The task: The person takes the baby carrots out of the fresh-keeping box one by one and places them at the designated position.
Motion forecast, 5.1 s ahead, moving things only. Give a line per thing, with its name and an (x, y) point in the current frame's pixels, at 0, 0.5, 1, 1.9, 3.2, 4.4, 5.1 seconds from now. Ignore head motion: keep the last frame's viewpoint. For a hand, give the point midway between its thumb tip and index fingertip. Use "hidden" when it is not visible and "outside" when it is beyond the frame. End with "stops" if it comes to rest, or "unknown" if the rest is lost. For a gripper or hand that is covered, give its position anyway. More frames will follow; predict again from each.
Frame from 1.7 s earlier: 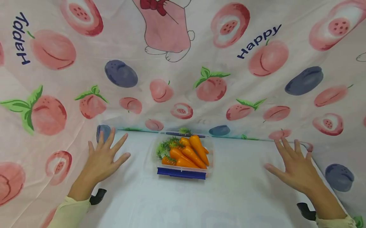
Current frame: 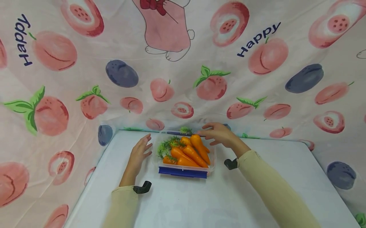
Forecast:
orange carrot with green top: (200, 148) (200, 148) (200, 150) (198, 150) (199, 147) (215, 147) (222, 150)
left hand: (150, 136) (154, 140) (157, 140) unknown
right hand: (201, 130) (196, 135) (193, 139) (191, 140) (195, 134) (213, 133) (221, 136)

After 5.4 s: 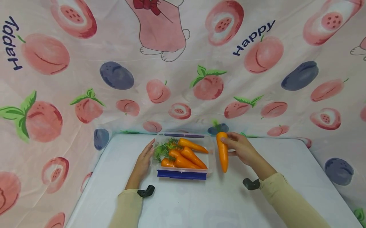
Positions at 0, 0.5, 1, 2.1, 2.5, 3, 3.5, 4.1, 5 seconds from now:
orange carrot with green top: (223, 151) (225, 152) (223, 154) (221, 157) (222, 157) (222, 157) (223, 157) (222, 161) (222, 161)
right hand: (222, 136) (225, 138) (225, 140) (225, 143) (225, 145) (224, 146) (225, 147) (228, 142) (221, 138)

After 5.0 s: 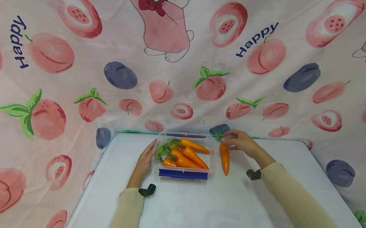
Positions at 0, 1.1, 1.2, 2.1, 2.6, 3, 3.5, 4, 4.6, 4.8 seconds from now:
right hand: (222, 138) (205, 135) (203, 134) (188, 140) (188, 145) (187, 149) (186, 151) (186, 150) (184, 146) (184, 144)

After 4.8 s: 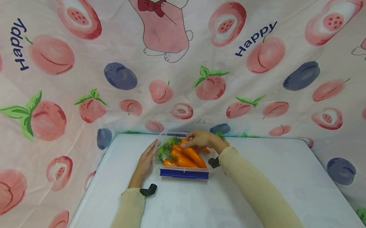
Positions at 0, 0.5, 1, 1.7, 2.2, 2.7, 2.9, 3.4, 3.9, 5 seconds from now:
orange carrot with green top: (194, 155) (197, 151) (200, 149) (204, 149) (208, 149) (213, 149) (215, 149) (223, 151) (231, 151) (239, 156)
right hand: (185, 144) (188, 138) (192, 136) (197, 135) (202, 135) (207, 135) (209, 135) (217, 135) (226, 135) (238, 142)

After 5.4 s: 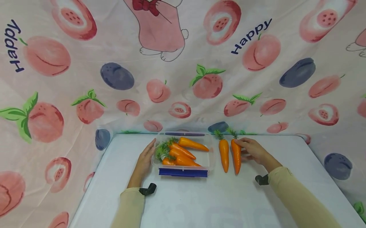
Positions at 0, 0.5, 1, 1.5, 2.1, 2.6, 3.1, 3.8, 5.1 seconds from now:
orange carrot with green top: (237, 155) (234, 153) (234, 153) (233, 153) (233, 153) (233, 153) (231, 148) stops
right hand: (235, 141) (234, 141) (233, 142) (233, 143) (232, 143) (234, 143) (237, 141) (231, 134) (200, 133)

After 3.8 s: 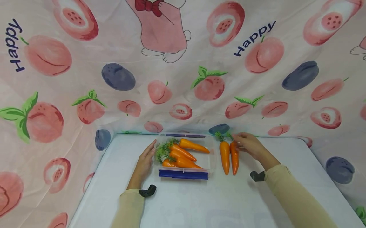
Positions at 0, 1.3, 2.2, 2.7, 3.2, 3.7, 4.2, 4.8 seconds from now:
right hand: (232, 136) (201, 134) (182, 144) (177, 151) (177, 156) (179, 161) stops

